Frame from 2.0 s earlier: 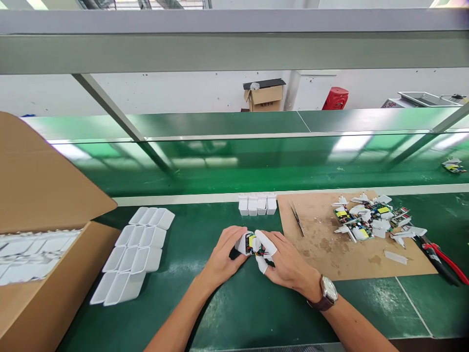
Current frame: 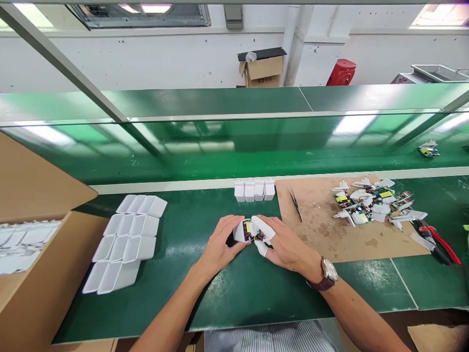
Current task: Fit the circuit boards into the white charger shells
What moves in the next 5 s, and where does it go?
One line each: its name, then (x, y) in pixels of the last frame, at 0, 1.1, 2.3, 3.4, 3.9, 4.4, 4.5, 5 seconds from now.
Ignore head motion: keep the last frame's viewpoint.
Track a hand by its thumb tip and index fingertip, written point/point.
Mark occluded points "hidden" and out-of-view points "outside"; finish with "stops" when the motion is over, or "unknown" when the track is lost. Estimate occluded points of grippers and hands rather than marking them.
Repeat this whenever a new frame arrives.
white charger shell: (239, 232) (239, 233) (241, 234) (242, 234) (245, 235) (248, 231) (250, 230) (245, 229)
circuit board with plug cap: (251, 230) (252, 231) (254, 231) (253, 230) (255, 234) (247, 239) (245, 235) (240, 230)
left hand: (246, 239)/(245, 220) (246, 240)/(245, 220) (248, 243)/(247, 221) (248, 242)/(246, 220) (247, 245)/(248, 224) (242, 240)/(246, 224) (241, 236)/(242, 218) (242, 237)/(235, 210)
right hand: (261, 241)/(248, 219) (261, 242)/(249, 221) (264, 245)/(255, 220) (263, 243)/(252, 222) (254, 246)/(246, 228) (257, 233)/(254, 221) (262, 237)/(255, 224) (258, 238)/(246, 230)

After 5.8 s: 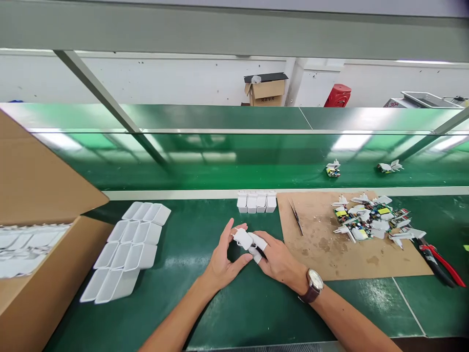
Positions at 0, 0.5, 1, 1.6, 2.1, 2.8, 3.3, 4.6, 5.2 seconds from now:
white charger shell: (245, 242) (249, 247) (251, 248) (253, 249) (252, 248) (252, 244) (251, 245) (234, 202) (234, 202)
circuit board with plug cap: (333, 170) (333, 170) (333, 170) (333, 170) (333, 170) (333, 170) (333, 170) (270, 172) (320, 199)
left hand: (248, 253)/(232, 219) (251, 255)/(243, 236) (251, 255)/(246, 237) (254, 258)/(248, 238) (253, 256)/(246, 236) (253, 255)/(250, 246) (256, 260)/(260, 248) (262, 181)/(258, 175) (320, 209)/(313, 197)
right hand: (258, 252)/(246, 240) (255, 243)/(242, 239) (251, 252)/(242, 241) (263, 231)/(241, 242) (258, 235)/(244, 237) (251, 259)/(252, 224) (250, 262)/(251, 224) (247, 263)/(244, 244) (237, 260)/(242, 256)

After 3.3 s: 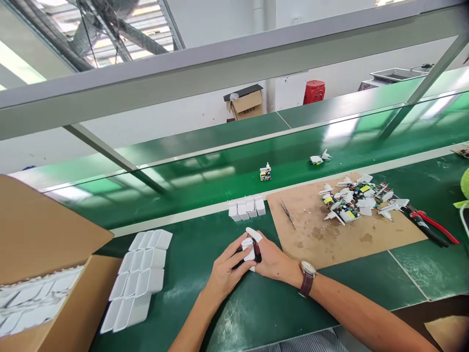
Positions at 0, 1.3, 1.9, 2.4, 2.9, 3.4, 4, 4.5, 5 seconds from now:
white charger shell: (248, 249) (226, 213) stops
circuit board with plug cap: (265, 173) (250, 178) (301, 192) (315, 204) stops
circuit board with plug cap: (319, 158) (319, 158) (319, 158) (296, 165) (280, 244) (234, 263) (234, 266) (234, 240) (222, 239)
white charger shell: (111, 316) (111, 316) (111, 316) (111, 316) (111, 316) (111, 316) (221, 256) (227, 247) (233, 246)
left hand: (252, 262)/(253, 249) (249, 188)/(246, 183) (305, 201)/(298, 192) (288, 174)/(287, 168) (271, 223)/(265, 239) (186, 262)/(180, 254) (210, 254)/(221, 254) (235, 258)/(231, 233) (239, 252)/(235, 230)
right hand: (250, 266)/(245, 229) (248, 268)/(243, 250) (240, 268)/(244, 263) unknown

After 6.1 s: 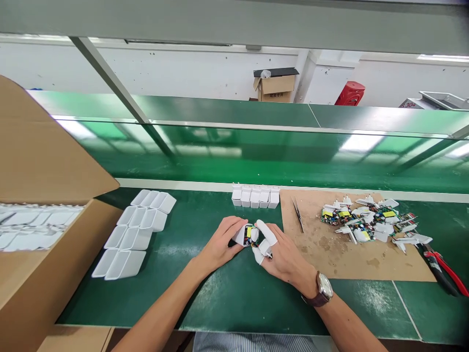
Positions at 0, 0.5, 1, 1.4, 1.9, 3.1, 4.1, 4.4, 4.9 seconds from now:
circuit board with plug cap: (251, 235) (252, 235) (252, 235) (252, 235) (253, 235) (252, 234) (249, 231) (248, 231) (239, 236)
left hand: (245, 240)/(249, 222) (246, 241)/(250, 222) (246, 242)/(249, 221) (246, 242)/(249, 222) (246, 242)/(249, 222) (247, 243)/(249, 222) (246, 247)/(233, 207) (247, 251)/(232, 210) (244, 243)/(240, 217)
right hand: (260, 247)/(255, 219) (263, 249)/(256, 219) (261, 249)/(255, 222) (261, 249)/(255, 223) (262, 250)/(255, 224) (258, 248)/(253, 225) (257, 244)/(246, 236) stops

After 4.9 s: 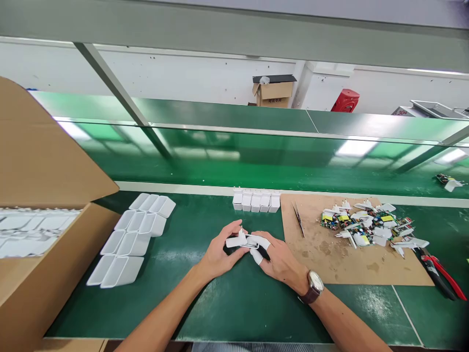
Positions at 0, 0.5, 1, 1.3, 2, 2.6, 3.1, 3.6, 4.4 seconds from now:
circuit board with plug cap: (240, 240) (244, 230) hidden hidden hidden hidden hidden hidden hidden
white charger shell: (248, 242) (249, 243) (251, 248) (248, 246) (253, 246) (250, 241) (223, 192) (231, 198) (232, 204)
left hand: (245, 247)/(241, 221) (249, 255)/(239, 218) (254, 266)/(248, 235) (251, 263)/(245, 232) (257, 259)/(258, 255) (252, 250)/(250, 245) (233, 202)/(227, 185) (245, 214)/(238, 180) (128, 283)/(122, 282)
right hand: (255, 250)/(247, 238) (257, 244)/(251, 234) (253, 242)/(243, 249) (256, 241)/(249, 239) (251, 260)/(252, 222) (250, 264)/(255, 222) (274, 215)/(279, 191) (276, 213)/(279, 186) unknown

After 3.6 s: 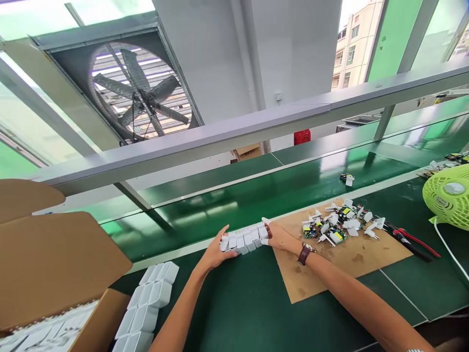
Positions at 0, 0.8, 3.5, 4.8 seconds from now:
circuit board with plug cap: (309, 229) hidden (269, 285) (260, 262)
white charger shell: outside outside hidden (236, 277)
circuit board with plug cap: (347, 179) (347, 179) (309, 227) (299, 233)
left hand: (236, 253)/(226, 227) outside unknown

